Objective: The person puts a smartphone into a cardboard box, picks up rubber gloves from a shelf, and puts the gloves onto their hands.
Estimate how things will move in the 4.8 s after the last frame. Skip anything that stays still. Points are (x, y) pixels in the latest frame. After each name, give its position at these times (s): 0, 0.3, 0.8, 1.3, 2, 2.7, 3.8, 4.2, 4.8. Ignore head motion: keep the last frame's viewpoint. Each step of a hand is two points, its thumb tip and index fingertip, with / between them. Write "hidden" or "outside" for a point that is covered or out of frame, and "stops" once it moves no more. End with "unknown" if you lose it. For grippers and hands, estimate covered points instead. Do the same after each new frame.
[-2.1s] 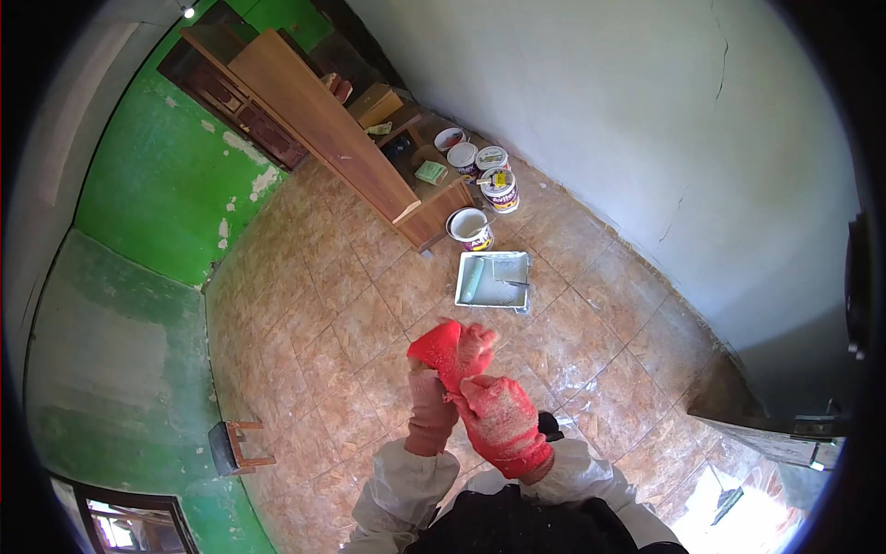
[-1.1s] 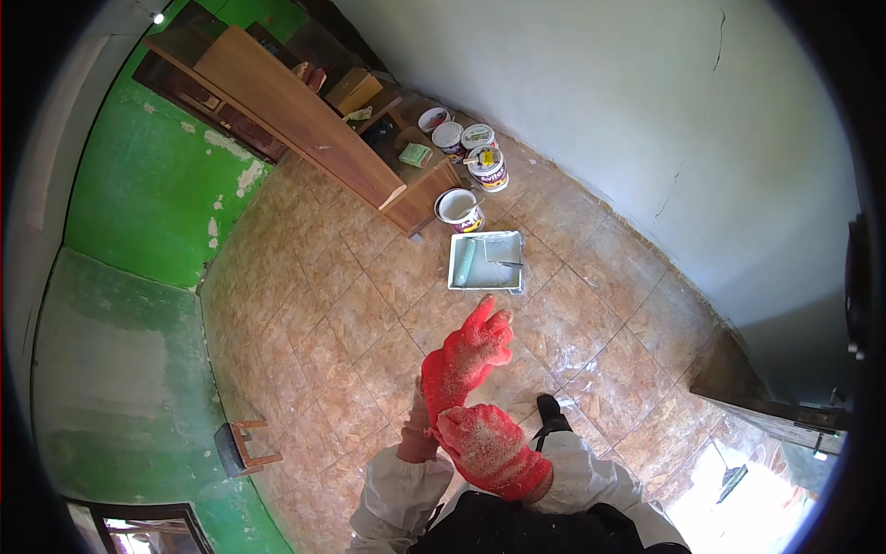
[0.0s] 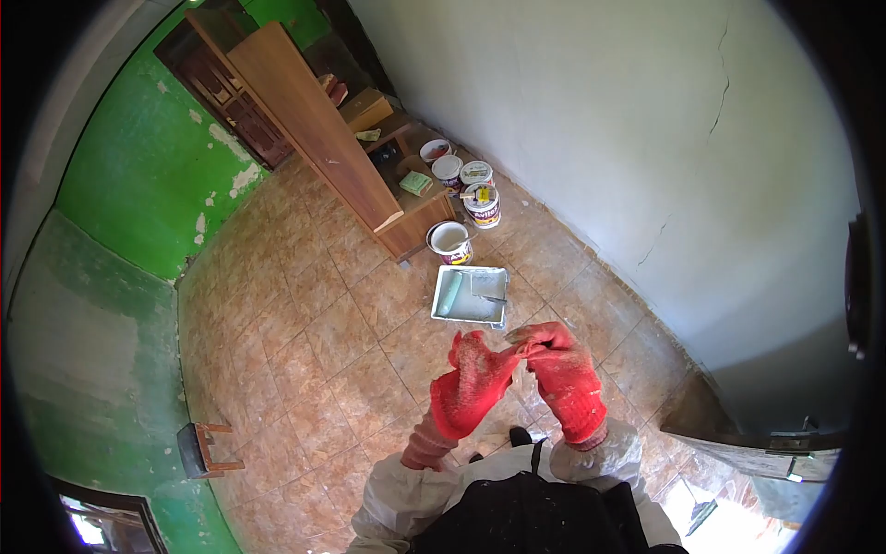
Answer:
red rubber glove: (472, 382) (443, 376) (424, 401) (392, 417) (434, 412) (422, 403) (438, 436) (408, 380) (420, 395)
left hand: (506, 375)/(507, 351) (470, 360)/(481, 329) (461, 402)/(447, 373) (428, 402)/(405, 376) (439, 407)/(449, 397) (467, 388)/(446, 357) (477, 479)/(480, 410) (386, 350)/(421, 334) (451, 370)/(447, 346)
right hand: (525, 350)/(522, 337) (513, 363)/(513, 350) (437, 453)/(440, 436) (432, 477)/(442, 471) (463, 435)/(464, 431) (424, 473)/(437, 471) (496, 391)/(497, 350) (460, 437)/(466, 413) (453, 438)/(461, 425)

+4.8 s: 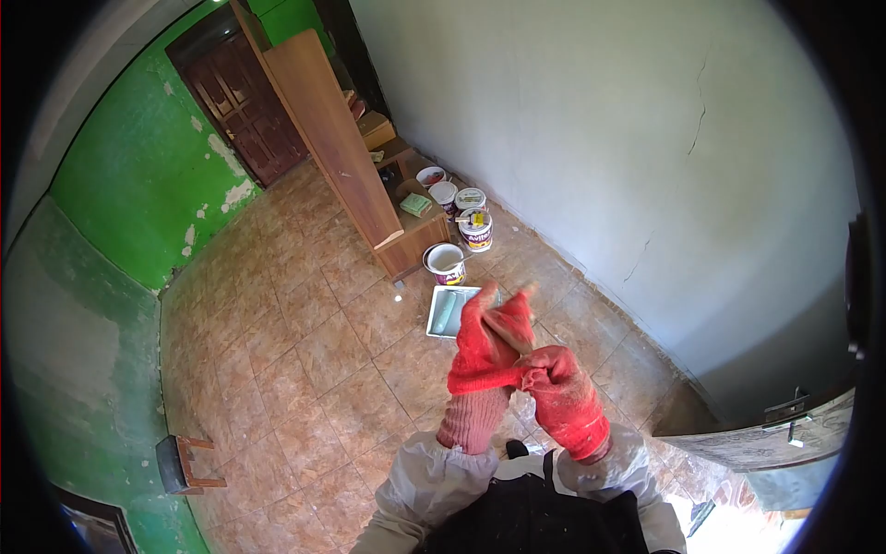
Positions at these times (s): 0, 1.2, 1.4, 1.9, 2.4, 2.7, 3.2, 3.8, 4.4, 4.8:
red rubber glove: (487, 343) (477, 312) (493, 311) (498, 335) (494, 341) (503, 343) (538, 332) (557, 221) (555, 147) (548, 109)
left hand: (517, 314)/(509, 298) (503, 272)/(492, 257) (541, 269)/(507, 260) (553, 359)/(554, 336) (534, 342)/(536, 321) (557, 358)/(561, 339) (581, 336)/(585, 319) (595, 215)/(593, 204) (586, 142)/(579, 130) (579, 103)/(568, 98)
right hand: (518, 381)/(524, 368) (520, 401)/(511, 367) (520, 394)/(521, 357) (529, 328)/(528, 324) (531, 344)/(530, 338) (507, 350)/(509, 349) (551, 315)/(551, 313) (600, 209)/(593, 209) (585, 120)/(579, 122) (566, 99)/(559, 101)

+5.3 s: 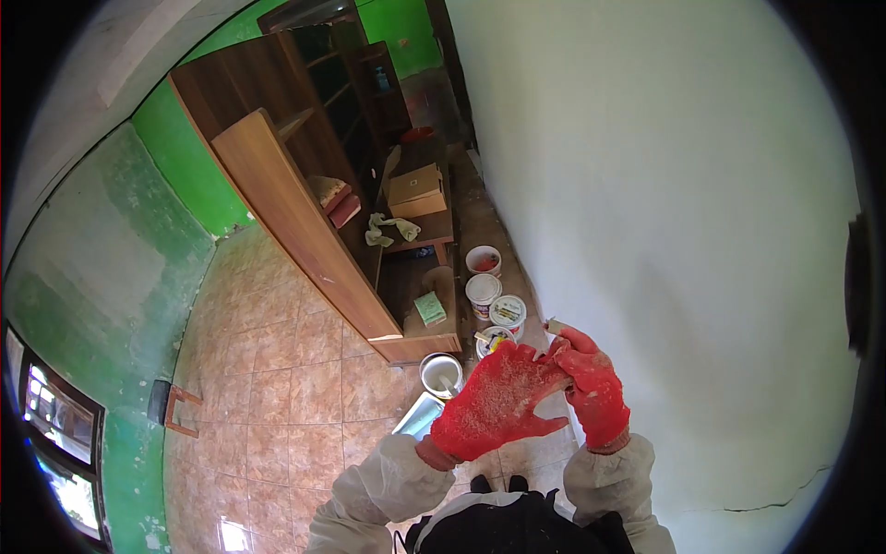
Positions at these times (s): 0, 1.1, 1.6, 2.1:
red rubber glove: (497, 400) (444, 311) (414, 304) (417, 325)
left hand: (562, 414)/(566, 373) (467, 270)/(463, 247) (386, 257)/(415, 236) (438, 309)/(432, 288)
right hand: (561, 370)/(555, 349) (473, 378)/(469, 359) (463, 390)/(463, 377) (419, 379)/(423, 358)

